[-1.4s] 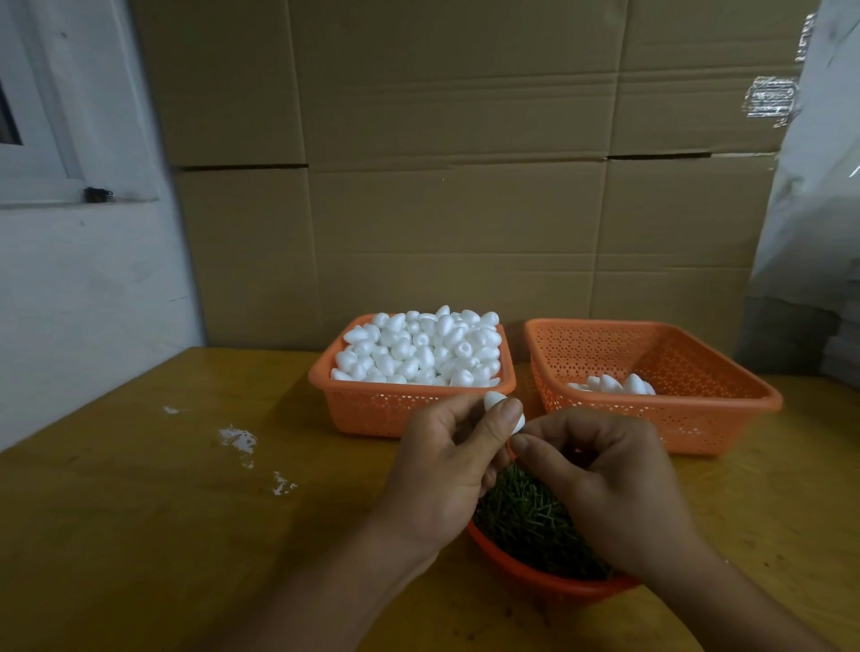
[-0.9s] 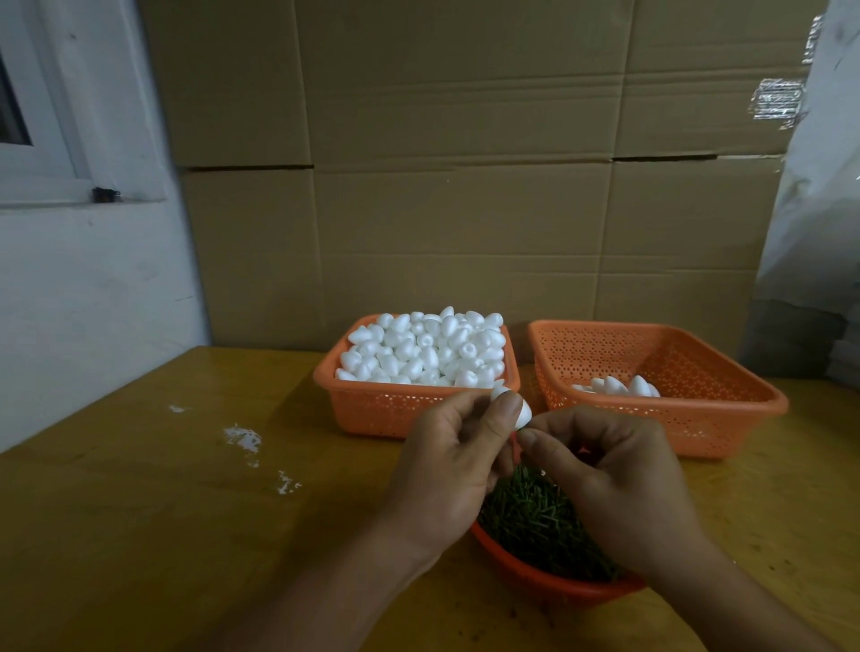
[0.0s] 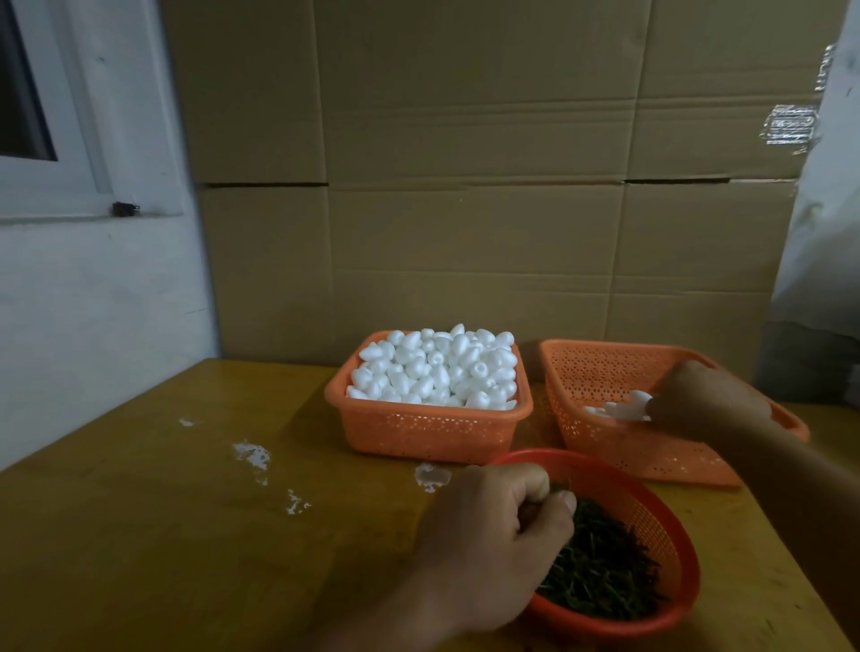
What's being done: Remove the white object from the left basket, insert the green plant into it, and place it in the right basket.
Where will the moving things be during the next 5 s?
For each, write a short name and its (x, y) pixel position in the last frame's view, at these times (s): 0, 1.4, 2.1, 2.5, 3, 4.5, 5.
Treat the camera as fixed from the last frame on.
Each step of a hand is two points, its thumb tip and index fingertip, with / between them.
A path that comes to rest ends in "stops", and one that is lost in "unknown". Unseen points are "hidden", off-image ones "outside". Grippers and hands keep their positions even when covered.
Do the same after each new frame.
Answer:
white foam bud: hidden hidden (455, 364) (501, 422) (512, 427) (519, 475) (528, 442)
left hand: (579, 493)/(532, 535) (454, 353)/(444, 350) (471, 365)/(471, 358) (496, 419)/(517, 396) (528, 442)/(534, 424) (533, 437)/(521, 485) (550, 456)/(550, 447)
right hand: (645, 404)/(656, 409) (555, 506)/(577, 504) (554, 504)/(578, 506) (524, 529)/(540, 524) (545, 555)/(547, 549) (529, 485)/(546, 531) (536, 476)/(536, 486)

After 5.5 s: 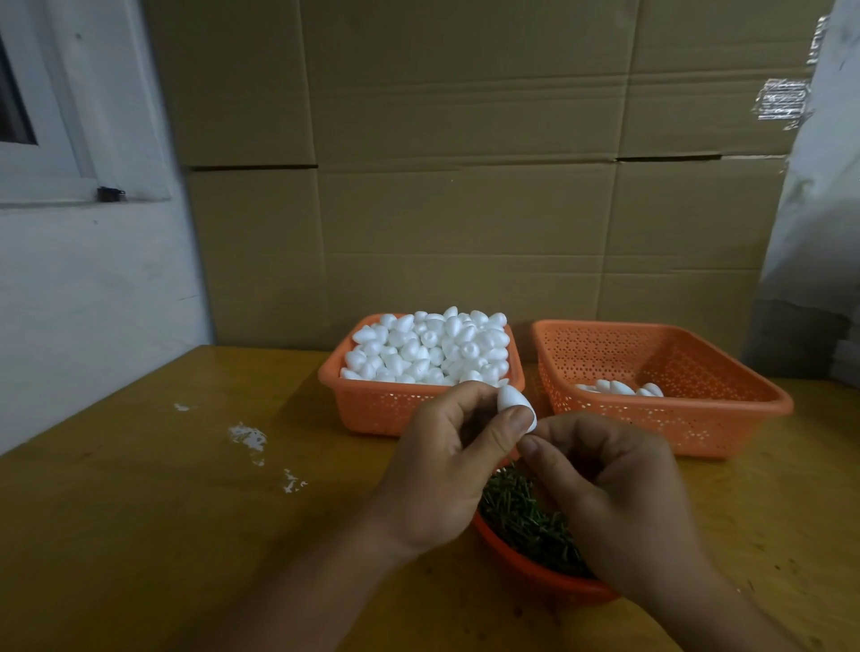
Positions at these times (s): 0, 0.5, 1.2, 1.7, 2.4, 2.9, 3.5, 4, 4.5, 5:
white foam bud: (516, 407) (539, 384) (621, 367) hidden hidden hidden hidden hidden hidden hidden
white foam bud: hidden hidden hidden hidden hidden hidden (446, 327) (507, 411) (516, 425) (513, 430)
left hand: (526, 409)/(534, 426) (531, 410)/(549, 425) (542, 450)/(542, 441) (532, 445)/(533, 453) (407, 338)/(410, 351) (426, 370)/(411, 337) (443, 334)/(449, 317) (510, 410)/(531, 396) (528, 440)/(530, 410) (532, 440)/(531, 406)
right hand: (522, 443)/(520, 452) (543, 417)/(539, 427) (608, 365)/(645, 377) (641, 354)/(646, 376) (569, 454)/(579, 460) (560, 465)/(563, 467) (560, 479)/(549, 447) (525, 514)/(531, 484) (548, 516)/(543, 508) (539, 523)/(539, 517)

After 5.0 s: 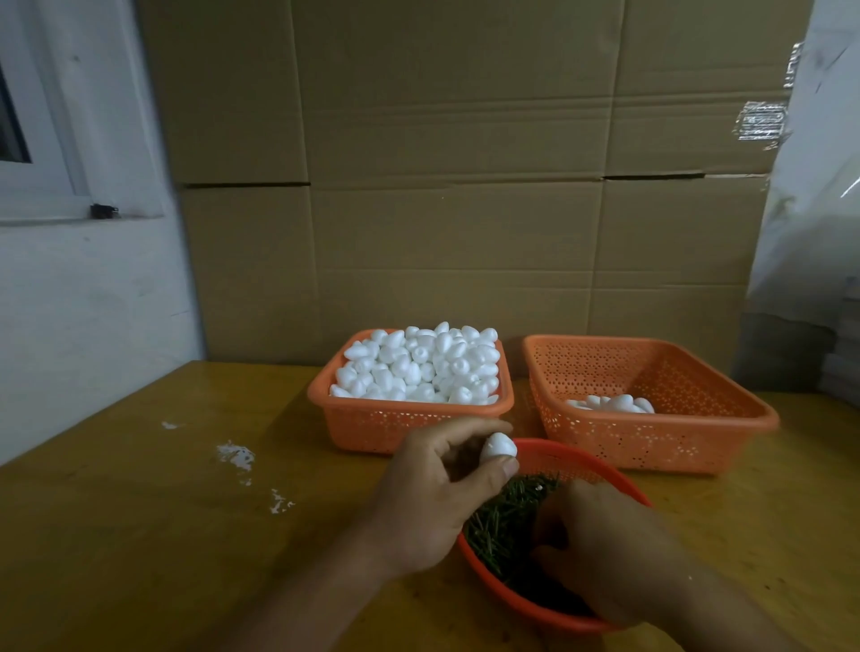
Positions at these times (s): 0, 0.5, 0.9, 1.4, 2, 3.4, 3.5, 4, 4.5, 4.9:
white foam bud: (499, 449) (489, 434) (484, 438) (494, 450) (502, 458) (510, 430) (532, 408) (624, 366) (641, 402) hidden
left hand: (517, 460)/(517, 425) (494, 426)/(505, 439) (485, 427)/(494, 445) (499, 422)/(502, 455) (522, 445)/(508, 461) (526, 457)/(531, 427) (530, 468)/(531, 423) (528, 481)/(516, 503) (517, 464)/(514, 496) (494, 442)/(456, 496)
right hand: (527, 544)/(527, 537) (532, 485)/(535, 496) (518, 469)/(515, 469) (515, 477)/(513, 473) (513, 481)/(513, 483) (521, 458)/(519, 466) (540, 434)/(537, 442) (623, 370)/(644, 395) (625, 384)/(646, 399) (574, 415)/(599, 436)

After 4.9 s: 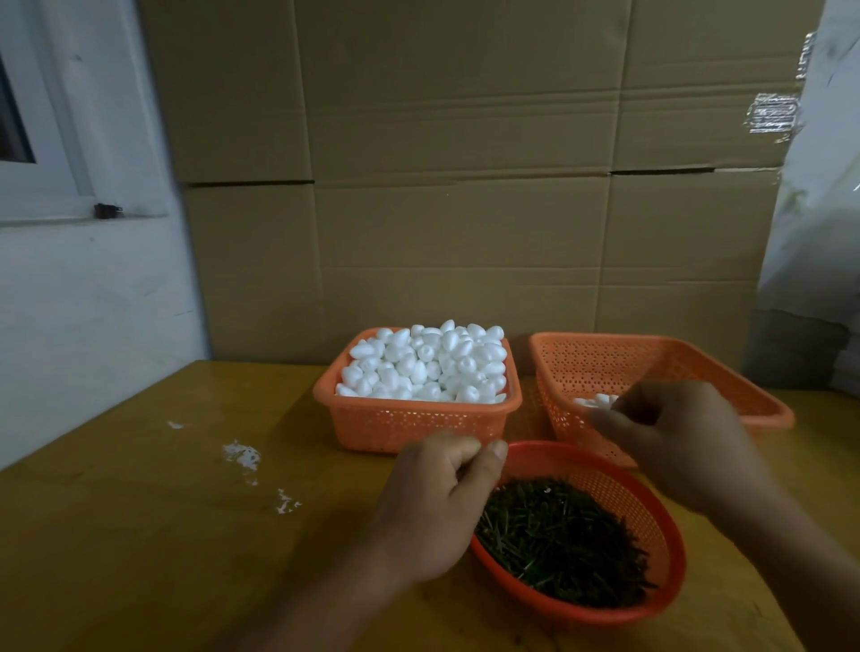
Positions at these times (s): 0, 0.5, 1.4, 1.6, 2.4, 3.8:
white foam bud: hidden hidden (386, 346) (421, 346) (488, 439) (492, 426)
left hand: (504, 442)/(466, 497) (355, 354)/(372, 349) (391, 346)/(393, 343) (425, 348)/(425, 339) (498, 466)/(517, 428) (490, 405)/(519, 437)
right hand: (585, 414)/(611, 435) (551, 486)/(550, 487) (542, 502)/(550, 506) (541, 504)/(548, 505) (537, 509)/(539, 507) (536, 476)/(525, 442)

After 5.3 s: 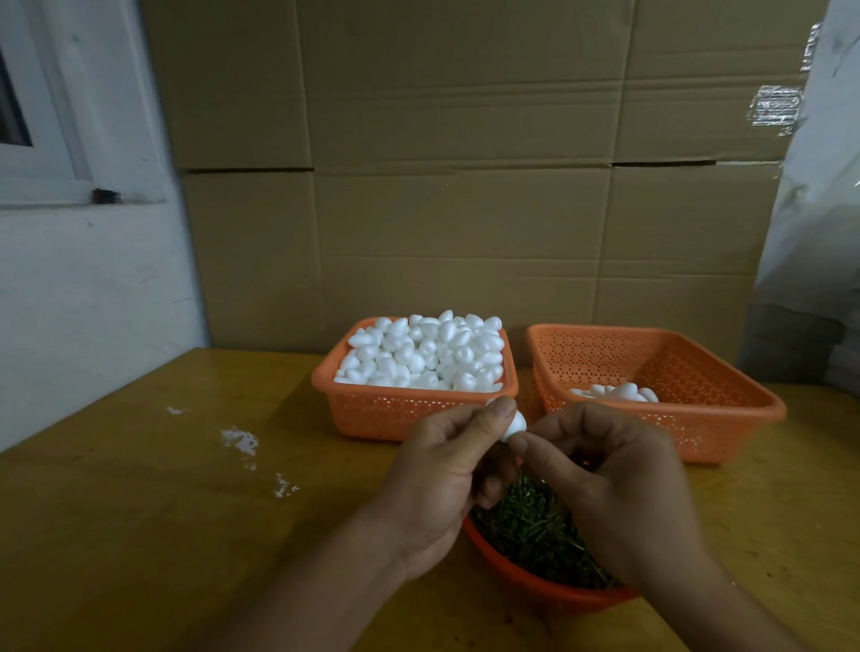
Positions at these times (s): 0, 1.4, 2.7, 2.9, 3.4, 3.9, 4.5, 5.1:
left hand: (520, 402)/(525, 439) (510, 408)/(522, 452) (557, 462)/(511, 511) (534, 445)/(509, 499) (419, 364)/(428, 366) (400, 350)/(392, 341) (412, 365)/(400, 342) (473, 355)/(474, 340)
right hand: (514, 441)/(526, 451) (509, 448)/(504, 463) (645, 369)/(657, 390) (636, 370)/(617, 375) (566, 441)/(549, 419) (571, 444)/(555, 431) (563, 452)/(549, 442) (557, 456)/(546, 436)

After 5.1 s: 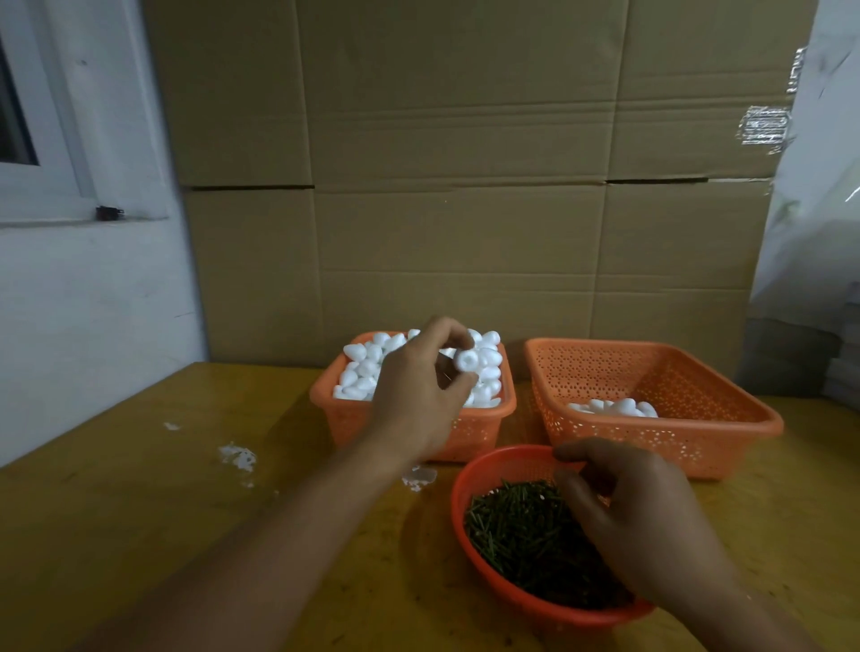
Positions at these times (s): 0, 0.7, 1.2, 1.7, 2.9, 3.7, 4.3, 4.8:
white foam bud: (466, 360) (523, 467) (503, 431) (487, 433) (507, 453) (503, 446) (498, 444) (505, 438)
left hand: (470, 371)/(471, 356) (537, 488)/(551, 455) (522, 436)/(524, 426) (486, 412)/(504, 428) (518, 442)/(507, 446) (519, 432)/(521, 455) (524, 444)/(508, 477) (530, 441)/(523, 458)
right hand: (555, 472)/(543, 453) (522, 534)/(540, 518) (537, 523)/(547, 520) (529, 474)/(526, 470) (519, 475)/(523, 477) (515, 480)/(511, 485) (510, 478)/(504, 486) (518, 472)/(512, 487)

